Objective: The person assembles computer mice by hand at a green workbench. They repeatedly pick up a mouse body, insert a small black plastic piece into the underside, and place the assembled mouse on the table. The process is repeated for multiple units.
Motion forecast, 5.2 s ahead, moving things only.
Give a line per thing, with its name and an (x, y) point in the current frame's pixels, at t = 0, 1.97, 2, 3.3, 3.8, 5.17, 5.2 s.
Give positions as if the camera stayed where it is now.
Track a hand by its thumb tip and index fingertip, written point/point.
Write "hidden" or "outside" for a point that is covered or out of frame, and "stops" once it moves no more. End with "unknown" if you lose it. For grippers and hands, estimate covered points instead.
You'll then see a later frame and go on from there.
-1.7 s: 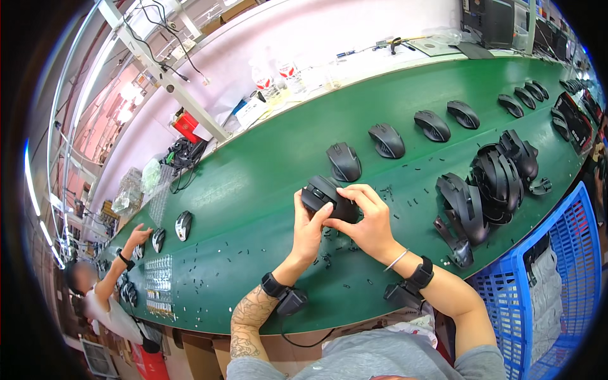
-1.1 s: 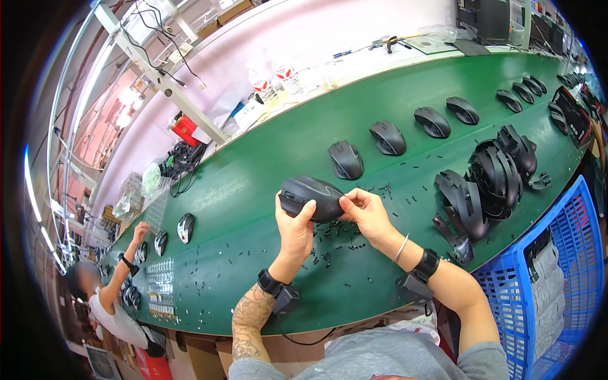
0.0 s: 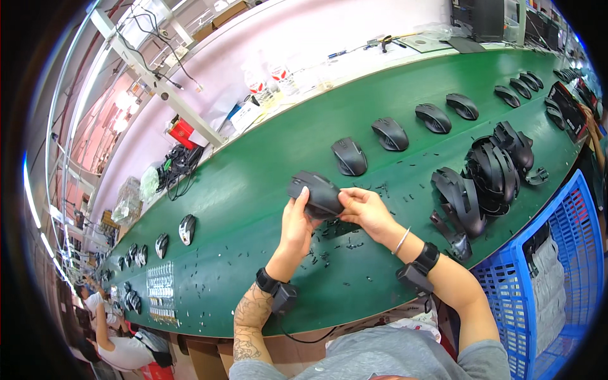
black computer mouse: (316, 195) (310, 175) stops
black and white mouse body: (187, 229) (187, 229) (187, 229) (200, 212) (259, 221) (289, 235) (289, 235)
black mouse top cover: (458, 198) (315, 216) (313, 214) (317, 216) (318, 217) (298, 230) (297, 230)
left hand: (300, 186)/(317, 185) (298, 201)/(303, 195) (299, 201)/(305, 194) (206, 217)/(192, 217) (254, 212)/(262, 207) (279, 227)/(291, 217) (278, 227)/(291, 217)
right hand: (342, 192)/(335, 194) (320, 234)/(316, 190) (322, 233)/(318, 191) (333, 226)/(318, 214) (333, 229)/(315, 215) (318, 247)/(313, 212) (317, 249)/(312, 215)

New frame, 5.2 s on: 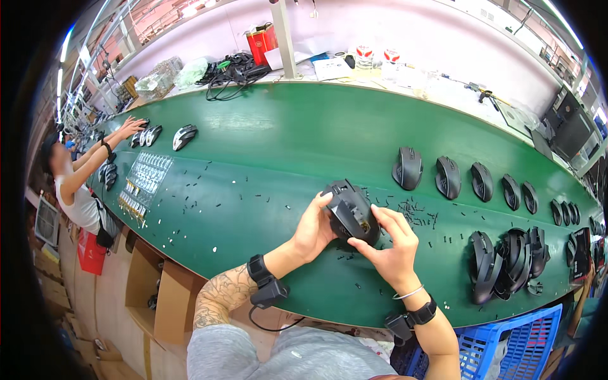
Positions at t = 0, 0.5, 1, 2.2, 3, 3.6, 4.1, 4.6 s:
black and white mouse body: (350, 212) (358, 220) (348, 224) (335, 216) (346, 211) (348, 213) (372, 155) (372, 155)
black mouse top cover: (355, 211) (360, 216) (354, 218) (340, 213) (350, 208) (350, 211) (372, 155) (372, 155)
left hand: (331, 195)/(346, 192) (346, 209)/(353, 196) (367, 224)/(353, 196) (321, 182)/(342, 191) (334, 189)/(349, 188) (338, 195)/(340, 190) (354, 142)/(346, 120) (484, 269)/(470, 257)
right hand: (357, 239)/(377, 205) (358, 235)/(380, 205) (364, 238)/(376, 206) (378, 219)/(375, 223) (389, 213)/(380, 218) (387, 216)/(376, 221) (387, 210)/(378, 205) (387, 206)/(385, 201)

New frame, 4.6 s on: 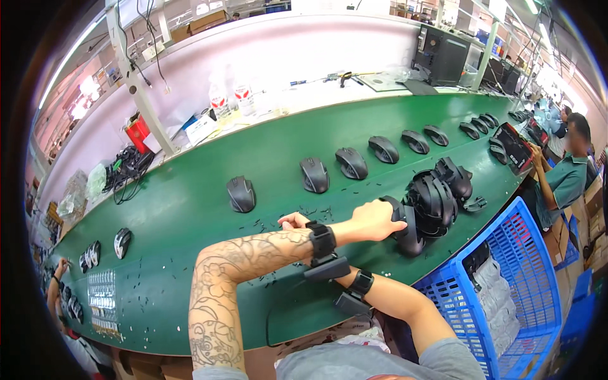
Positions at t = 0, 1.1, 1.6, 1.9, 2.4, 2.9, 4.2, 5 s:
black and white mouse body: (123, 242) (123, 242) (123, 242) (123, 242) (134, 230) (205, 240) (233, 256) (243, 255)
black mouse top cover: (404, 224) (255, 227) (273, 237) (275, 228) (273, 229) (272, 230) (236, 252) (245, 252)
left hand: (402, 225)/(384, 223) (257, 225)/(253, 221) (259, 224)/(275, 235) (173, 199)/(167, 194) (142, 233)/(123, 231) (190, 228)/(205, 225) (244, 259)/(223, 245) (211, 251)/(235, 246)
right hand: (282, 224)/(281, 222) (269, 243)/(276, 206) (277, 250)/(275, 221) (277, 245)/(273, 220) (277, 244)/(268, 227) (280, 246)/(270, 227) (265, 256)/(261, 237) (271, 241)/(271, 255)

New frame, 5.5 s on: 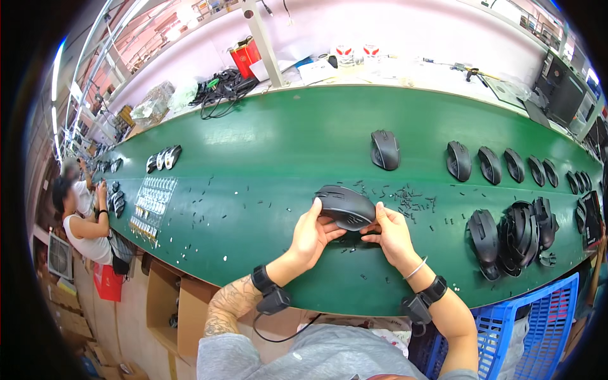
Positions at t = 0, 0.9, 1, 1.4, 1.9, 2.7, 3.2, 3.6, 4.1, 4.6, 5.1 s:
black and white mouse body: (346, 208) (349, 152) stops
black and white mouse body: (172, 157) (172, 157) (172, 157) (172, 157) (172, 157) (172, 157) (172, 157) (172, 157) (172, 157) (181, 150) (184, 145)
black mouse top cover: (346, 204) (349, 152) stops
black mouse top cover: (483, 237) (483, 237) (483, 237) (480, 239) (487, 228) (389, 195) (384, 197) (389, 196) (384, 196) (387, 199) (379, 199)
left hand: (315, 196)/(338, 201) (352, 136)/(349, 127) (407, 166)/(411, 152) (460, 231)/(486, 222) (459, 215)/(485, 199) (366, 197)/(374, 168) (376, 178)/(383, 184) (386, 172)/(388, 181) (246, 128)/(233, 119) (196, 154)/(175, 151) (198, 149)/(182, 146)
right hand: (380, 201)/(363, 214) (381, 194)/(364, 198) (382, 194)/(367, 198) (379, 226)/(384, 207) (384, 198)/(382, 192) (383, 205)/(397, 170) (391, 203)/(400, 174) (382, 214)/(401, 173) (387, 213)/(392, 183) (391, 217)/(387, 198) (387, 207)/(379, 199)

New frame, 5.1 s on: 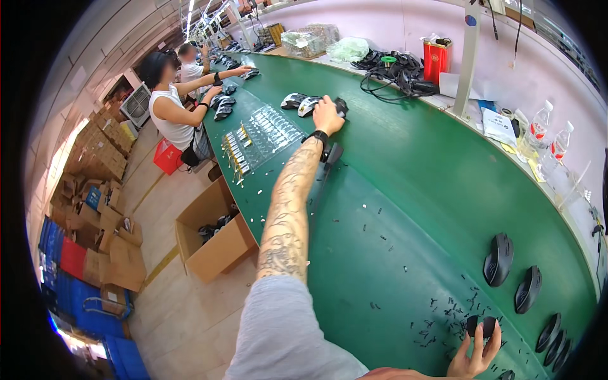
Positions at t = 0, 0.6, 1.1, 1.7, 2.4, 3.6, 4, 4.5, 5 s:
black and white mouse body: (336, 108) (442, 274) (464, 319) (464, 335) (462, 319) (472, 240) (489, 251) stops
black mouse top cover: (481, 327) (487, 331) (485, 336) (463, 323) (461, 310) (472, 236) (489, 250) stops
black mouse top cover: outside outside outside outside outside outside outside outside (534, 331)
left hand: (344, 117)/(329, 103) (446, 243)/(455, 250) (461, 292)/(466, 282) (453, 305)/(463, 296) (454, 314)/(462, 290) (468, 202)/(471, 214) (518, 301)/(534, 294) (500, 368)/(514, 370) (535, 320)/(553, 299)
right hand: (477, 332)/(480, 324) (477, 337)/(492, 325) (465, 337)/(502, 324) (444, 335)/(475, 324) (463, 325)/(454, 329) (490, 321)/(477, 313) (489, 315)/(482, 311) (471, 317)/(477, 319) (481, 333)/(492, 332)

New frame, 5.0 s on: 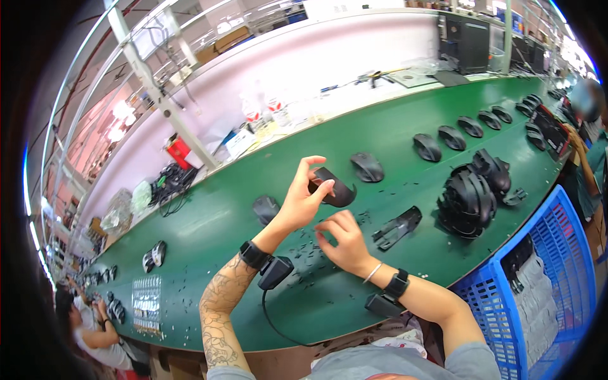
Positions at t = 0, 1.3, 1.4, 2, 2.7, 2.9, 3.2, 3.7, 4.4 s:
black and white mouse body: (159, 253) (163, 247) (163, 247) (210, 243) (283, 259) (277, 259) (275, 259) (278, 254) (241, 217)
black mouse top cover: (332, 187) (327, 226) (327, 226) (310, 237) (288, 257) (281, 256) (278, 257) (280, 253) (241, 216)
black mouse top cover: (397, 228) (397, 228) (397, 228) (397, 228) (397, 228) (397, 228) (397, 228) (397, 228) (366, 219)
left hand: (332, 183)/(326, 162) (173, 246)/(155, 249) (174, 245)/(156, 249) (206, 234)/(220, 231) (301, 266)/(281, 252) (294, 266)/(266, 253) (288, 268)/(266, 253) (249, 243)/(267, 243) (298, 217)/(288, 196)
right hand: (321, 236)/(321, 226) (337, 240)/(327, 224) (338, 239)/(328, 224) (325, 253)/(314, 218) (307, 280)/(298, 248) (306, 268)/(301, 245) (309, 260)/(312, 262) (321, 254)/(322, 231) (367, 220)/(358, 206)

